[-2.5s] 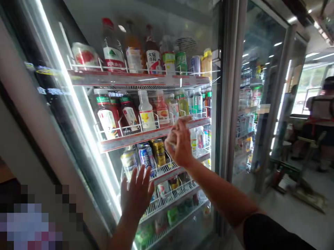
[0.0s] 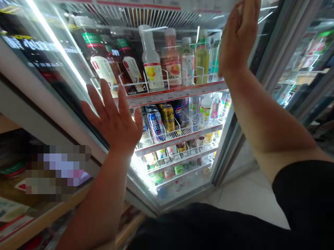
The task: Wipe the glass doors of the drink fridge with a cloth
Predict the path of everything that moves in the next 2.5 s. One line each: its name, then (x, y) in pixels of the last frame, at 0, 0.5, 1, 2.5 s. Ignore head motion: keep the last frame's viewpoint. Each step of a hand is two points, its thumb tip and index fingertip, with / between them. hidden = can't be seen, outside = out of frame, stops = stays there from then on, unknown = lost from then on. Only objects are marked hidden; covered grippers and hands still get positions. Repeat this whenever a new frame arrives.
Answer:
small beige cloth: (236, 15) (207, 16) (173, 17) (149, 55)
left hand: (142, 110)/(121, 85) (143, 111)/(121, 86) (140, 112)/(122, 87) (161, 112)/(128, 58)
right hand: (227, 11)/outside (175, 27)/outside (180, 55)/(173, 29) (150, 81)/(145, 37)

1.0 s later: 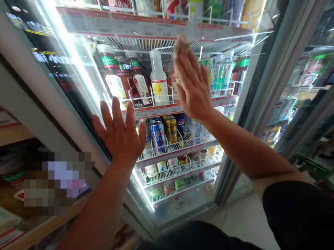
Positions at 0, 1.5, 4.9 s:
small beige cloth: (181, 47) (157, 76) (194, 106)
left hand: (146, 125)/(131, 102) (166, 130)/(141, 84) (180, 116)/(184, 94)
right hand: (185, 76)/(180, 55) (157, 98)/(156, 63) (225, 74)/(235, 48)

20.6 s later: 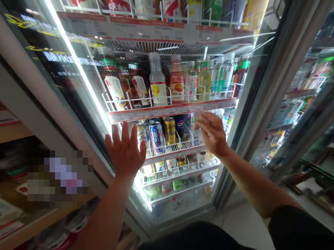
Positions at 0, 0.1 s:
small beige cloth: (199, 123) (222, 109)
right hand: (203, 128)/(195, 124) (220, 117)/(215, 111)

